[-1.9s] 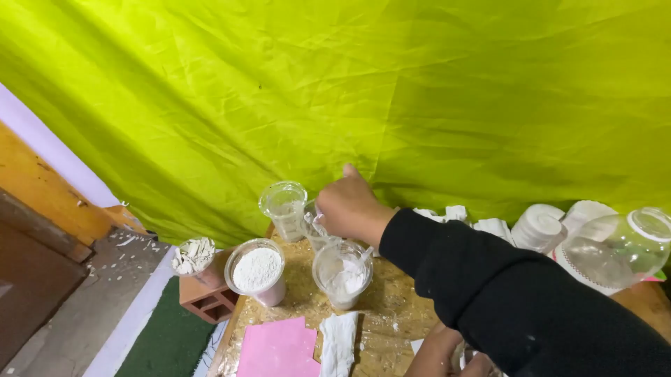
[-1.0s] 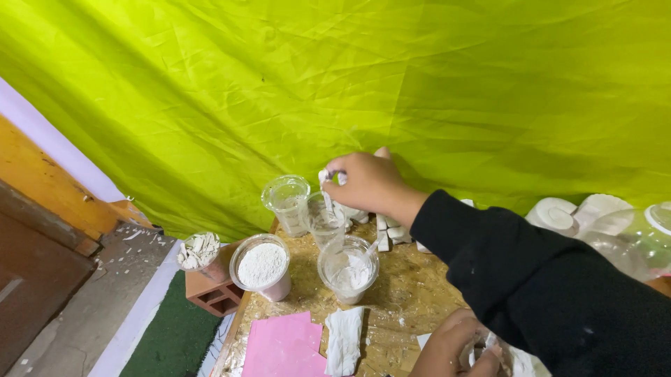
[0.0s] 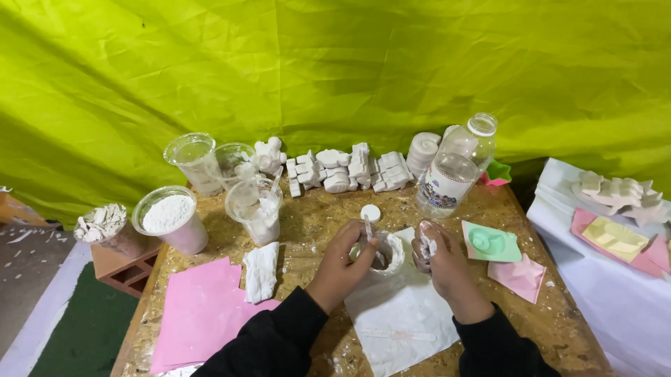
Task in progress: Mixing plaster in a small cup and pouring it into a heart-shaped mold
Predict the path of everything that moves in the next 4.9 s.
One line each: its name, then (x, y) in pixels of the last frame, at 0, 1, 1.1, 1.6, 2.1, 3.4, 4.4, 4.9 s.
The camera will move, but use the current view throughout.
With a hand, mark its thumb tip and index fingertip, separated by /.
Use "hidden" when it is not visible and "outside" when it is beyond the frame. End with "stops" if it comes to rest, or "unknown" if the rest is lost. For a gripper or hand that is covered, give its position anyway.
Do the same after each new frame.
plaster-coated stirring stick: (427, 244) (429, 231) (429, 234) (431, 230) (443, 210) (442, 224) (410, 251) (404, 250)
right hand: (425, 220)/(423, 245) (427, 218)/(423, 230) (424, 224)/(420, 231) (430, 224)/(419, 231) (439, 219)/(429, 220) (441, 227)/(441, 220) (409, 255)/(410, 249) (402, 256)/(393, 248)

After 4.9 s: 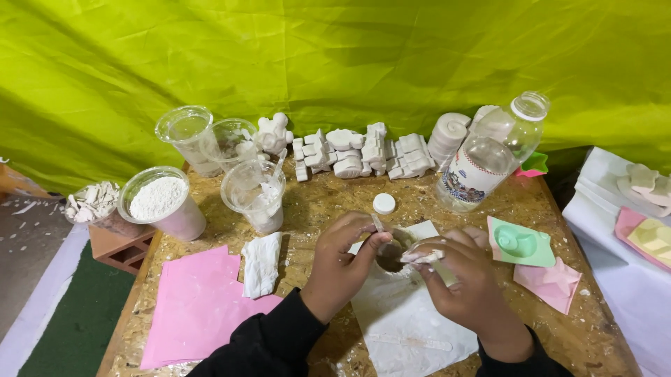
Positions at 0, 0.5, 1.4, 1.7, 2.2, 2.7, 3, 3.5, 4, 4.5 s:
small plaster-coated mixing cup: (395, 254) (394, 254) (394, 254) (394, 254) (394, 254) (394, 254) (394, 254) (393, 252) (403, 255) (483, 221)
plaster-coated stirring stick: (421, 257) (441, 257) (453, 247) (431, 263) (428, 259) (420, 249) (417, 247) (416, 248) (424, 253) (524, 224)
plaster-coated plastic spoon: (379, 226) (394, 267) (369, 229) (373, 232) (371, 231) (351, 206) (368, 199) (387, 209) (384, 209) (389, 195)
left hand: (389, 235)/(391, 235) (395, 265)/(405, 266) (374, 228)/(367, 238) (378, 232)/(372, 245) (375, 229)/(369, 241) (334, 196)/(325, 195) (354, 195)/(342, 199) (364, 203)/(374, 205) (353, 208)/(356, 184) (361, 207)/(359, 213)
right hand: (419, 262)/(409, 254) (427, 264)/(436, 253) (443, 255)/(453, 241) (424, 266)/(430, 260) (424, 265)/(426, 254) (418, 266)/(432, 229) (417, 263)/(429, 225) (410, 266)/(422, 224) (403, 289)/(433, 218) (479, 249)/(559, 190)

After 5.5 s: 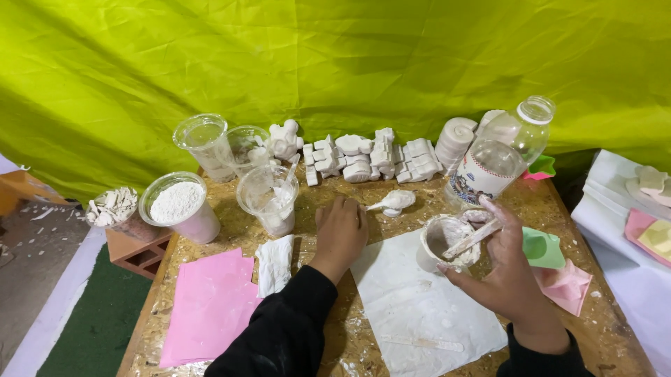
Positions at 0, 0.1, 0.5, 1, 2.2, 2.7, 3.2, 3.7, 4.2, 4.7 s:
small plaster-coated mixing cup: (447, 244) (446, 244) (418, 256) (405, 252) (412, 266) (409, 259) (411, 260) (415, 265) (406, 257) (410, 263)
plaster-coated stirring stick: (471, 240) (470, 240) (436, 252) (425, 250) (422, 264) (418, 258) (418, 267) (416, 274) (419, 260) (422, 271)
left hand: (361, 209)/(359, 220) (360, 211)/(358, 216) (385, 269)/(413, 224) (411, 265)/(412, 228) (419, 262)/(421, 243) (411, 252)/(412, 230) (414, 255)/(413, 230) (427, 266)/(421, 237) (409, 253)/(407, 224) (414, 259)/(414, 230)
right hand: (444, 272)/(485, 203) (443, 271)/(483, 202) (416, 287)/(443, 215) (436, 260)/(449, 232) (432, 270)/(435, 264) (429, 264)/(427, 257) (433, 274)/(430, 268) (425, 277)/(428, 277) (441, 270)/(430, 269) (434, 274)/(431, 267)

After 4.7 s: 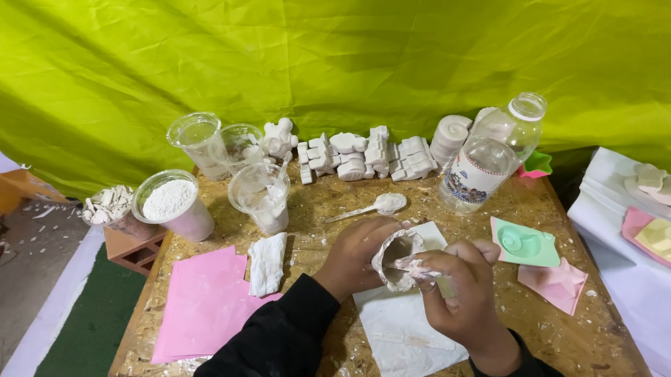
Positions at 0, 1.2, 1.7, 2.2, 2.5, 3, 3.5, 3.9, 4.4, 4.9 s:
plaster-coated stirring stick: (413, 268) (413, 267) (394, 276) (401, 281) (407, 267) (400, 275) (405, 270) (416, 268) (402, 271) (399, 274)
left hand: (406, 257)/(406, 227) (404, 255)/(396, 225) (406, 275)/(402, 227) (407, 286)/(405, 237) (402, 277)/(400, 233) (409, 269)/(403, 230) (410, 259)/(403, 225) (413, 255)/(404, 232) (409, 257)/(406, 231) (410, 269)/(407, 236)
right hand: (426, 271)/(421, 265) (416, 272)/(417, 264) (411, 278)/(396, 278) (409, 285)/(408, 283) (419, 276)/(415, 282) (407, 276)/(404, 275) (413, 274)/(406, 266) (420, 269)/(418, 266) (420, 272)/(404, 272) (413, 274)/(401, 279)

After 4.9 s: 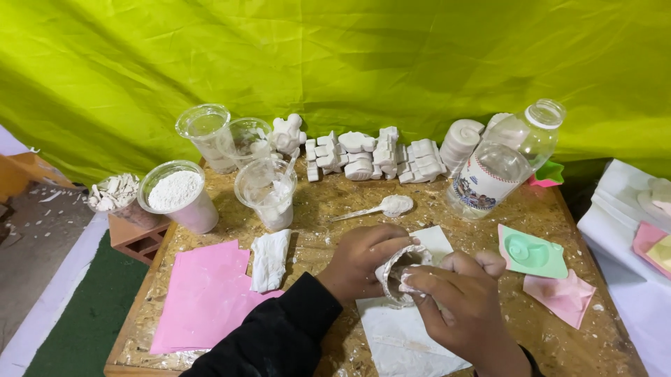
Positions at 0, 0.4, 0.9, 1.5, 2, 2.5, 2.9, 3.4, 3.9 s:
plaster-coated stirring stick: (405, 280) (399, 280) (401, 271) (426, 266) (421, 267) (421, 275) (422, 270) (408, 279) (426, 270)
left hand: (416, 275)/(415, 241) (415, 278)/(408, 237) (410, 262)/(405, 233) (414, 259)/(408, 233) (415, 260)/(413, 237) (411, 256)/(403, 228) (415, 258)/(416, 240) (410, 250)/(402, 235) (418, 257)/(402, 233)
right hand: (419, 280)/(407, 285) (420, 284)/(405, 280) (413, 273)/(408, 275) (440, 272)/(436, 274) (436, 266)/(425, 270) (430, 285)/(433, 280) (436, 270)/(426, 276) (419, 284)/(411, 288) (431, 275)/(437, 277)

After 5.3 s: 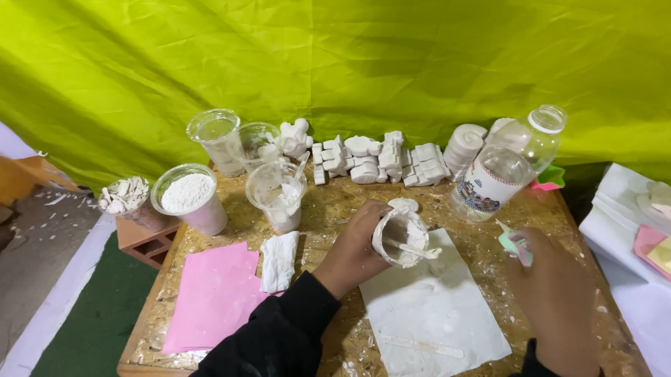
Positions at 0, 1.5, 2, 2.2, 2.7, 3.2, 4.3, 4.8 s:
small plaster-coated mixing cup: (401, 238) (409, 258) (411, 257) (411, 259) (411, 254) (416, 260) (421, 265) (422, 266)
plaster-coated stirring stick: (412, 249) (441, 273) (459, 265) (462, 264) (458, 268) (458, 280) (471, 269) (470, 275)
mint-green heart mold: (514, 244) (421, 286) stops
left hand: (406, 247)/(403, 223) (397, 236)/(410, 222) (401, 230)/(405, 221) (404, 234)/(406, 223) (404, 235)/(406, 217) (402, 234)/(413, 225) (404, 231)/(416, 231) (407, 233)/(418, 230)
right hand: (517, 261)/(515, 242) (444, 281)/(445, 267) (471, 272)/(467, 265) (451, 275)/(449, 265) (445, 275)/(447, 269) (458, 291)/(457, 283) (483, 279)/(465, 275) (463, 284)/(458, 280)

